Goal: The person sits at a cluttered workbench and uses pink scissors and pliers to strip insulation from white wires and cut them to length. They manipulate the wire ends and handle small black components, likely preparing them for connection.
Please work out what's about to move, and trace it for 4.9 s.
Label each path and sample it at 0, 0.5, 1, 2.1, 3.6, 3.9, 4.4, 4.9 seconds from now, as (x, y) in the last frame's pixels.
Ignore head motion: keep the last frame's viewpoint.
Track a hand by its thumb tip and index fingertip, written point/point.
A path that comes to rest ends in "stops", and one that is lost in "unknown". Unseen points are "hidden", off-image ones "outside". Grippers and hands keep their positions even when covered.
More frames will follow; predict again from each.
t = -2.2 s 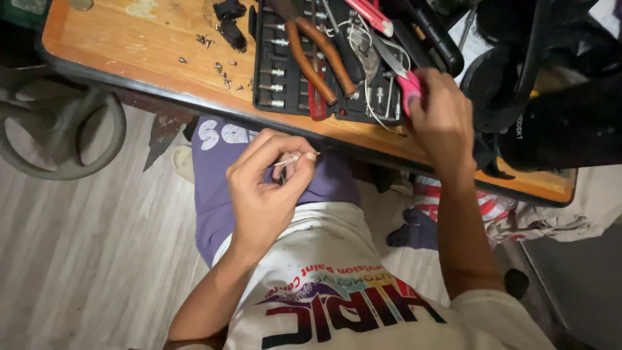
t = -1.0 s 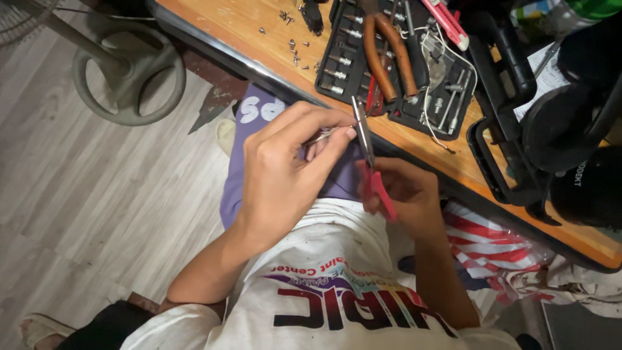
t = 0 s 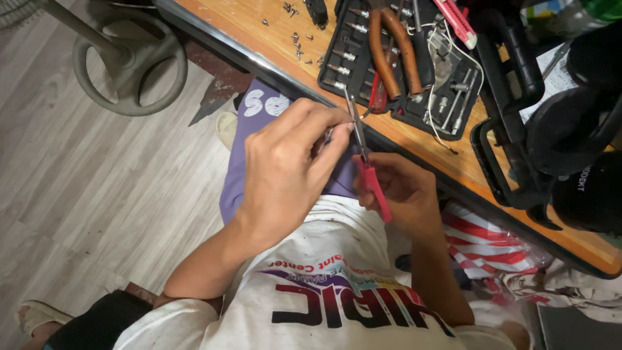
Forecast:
pink-handled scissors: (365, 160) (365, 164) (366, 170) (361, 169) (361, 170) (372, 173) (374, 186) (370, 189)
bunch of thin white wires: (330, 133) hidden hidden (352, 127) hidden (327, 137) (325, 142) (324, 145)
left hand: (345, 126)/(344, 119) (344, 126)/(341, 120) (341, 130)/(340, 125) (338, 134)/(337, 126) (350, 136)/(347, 128) (348, 134)/(347, 127) (346, 140)/(344, 130) (345, 142)/(343, 132)
right hand: (362, 199)/(365, 159) (366, 203)/(361, 167) (369, 207)/(361, 171) (357, 204)/(356, 168) (343, 192)/(348, 190) (355, 206)/(355, 201) (354, 220)/(353, 211) (343, 215)/(344, 205)

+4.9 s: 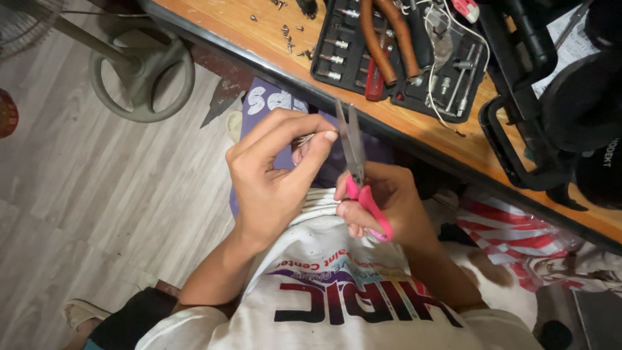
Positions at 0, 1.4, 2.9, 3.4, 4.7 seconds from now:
pink-handled scissors: (358, 181) (496, 87) (481, 70) stops
bunch of thin white wires: (305, 140) (301, 135) (329, 147) (339, 155) (332, 160)
left hand: (327, 135)/(324, 125) (320, 128)/(317, 112) (341, 152)/(332, 137) (342, 158)/(338, 153) (346, 154)/(343, 144)
right hand: (339, 209)/(339, 198) (506, 111)/(521, 88) (355, 146)/(356, 138) (355, 144)/(355, 144) (365, 141)/(364, 142)

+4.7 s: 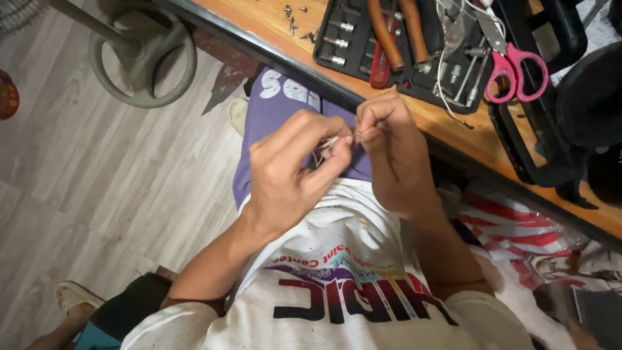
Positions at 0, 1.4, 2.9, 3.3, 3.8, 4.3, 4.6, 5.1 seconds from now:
bunch of thin white wires: (330, 146) (304, 121) (297, 125) (317, 125) (310, 118) (310, 123) (319, 124) (301, 162)
left hand: (346, 140)/(342, 129) (319, 118)/(318, 107) (324, 107)/(322, 101) (325, 103)/(323, 94) (320, 98)/(315, 92) (321, 96)/(316, 93) (327, 107)/(327, 99) (329, 115)/(332, 105)
right hand: (366, 127)/(365, 128) (338, 104)/(337, 101) (347, 93)/(349, 86) (355, 91)/(354, 86) (347, 91)/(351, 87) (336, 100)/(345, 96) (367, 79)/(375, 72) (356, 89)/(358, 77)

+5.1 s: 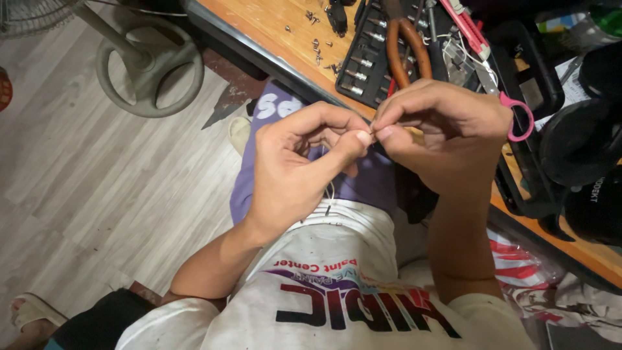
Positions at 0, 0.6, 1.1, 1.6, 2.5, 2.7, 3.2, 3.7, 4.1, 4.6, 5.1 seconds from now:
bunch of thin white wires: (330, 177) (332, 176) (336, 165) (337, 182) (338, 183) (344, 179) (349, 179) (349, 179) (346, 182) (348, 151) (354, 148)
left hand: (362, 138)/(365, 131) (363, 138)/(363, 132) (365, 141)/(365, 136) (362, 143)/(365, 135) (363, 145)/(361, 138) (364, 145)/(362, 138) (364, 144)/(368, 135) (359, 144)/(364, 140) (357, 143)/(360, 134) (356, 141)/(353, 129) (373, 153)/(364, 126)
right hand: (383, 122)/(388, 111) (381, 127)/(386, 121) (381, 128)/(386, 122) (379, 130)/(383, 127) (377, 132)/(381, 121) (378, 131)/(383, 125) (383, 134)/(387, 133) (379, 138)/(384, 135) (401, 128)/(403, 125) (374, 152)/(400, 119) (390, 123)/(391, 122)

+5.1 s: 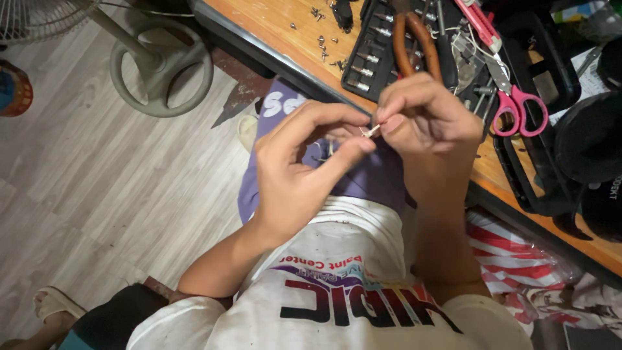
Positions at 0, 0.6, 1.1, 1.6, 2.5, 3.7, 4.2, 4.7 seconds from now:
bunch of thin white wires: (350, 141) (354, 159) (352, 139) (353, 140) (339, 149) (341, 145) stops
left hand: (368, 145)/(359, 119) (353, 144)/(356, 140) (352, 145)/(340, 135) (357, 146)/(344, 139) (354, 144)/(346, 137) (354, 142)/(347, 137) stops
right hand: (385, 115)/(387, 114) (363, 134)/(372, 104) (367, 134)/(383, 128) (367, 131)/(380, 133) (379, 136)/(389, 127) (389, 132)/(398, 121) (371, 138)/(386, 137) (373, 138)/(390, 130)

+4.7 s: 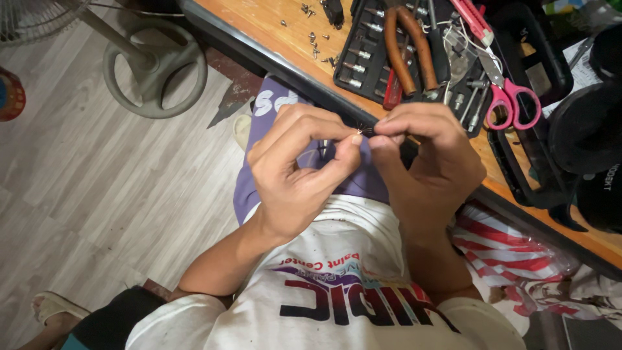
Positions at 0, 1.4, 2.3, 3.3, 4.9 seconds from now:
bunch of thin white wires: (340, 142) (355, 133) (356, 136) (338, 121) hidden
left hand: (352, 136)/(346, 134) (356, 137)/(345, 137) (361, 139)/(350, 139) (344, 138)/(337, 139) outside
right hand: (373, 134)/(390, 126) (365, 131)/(382, 120) (364, 137)/(386, 126) (366, 160)/(372, 140) (388, 151)/(391, 135)

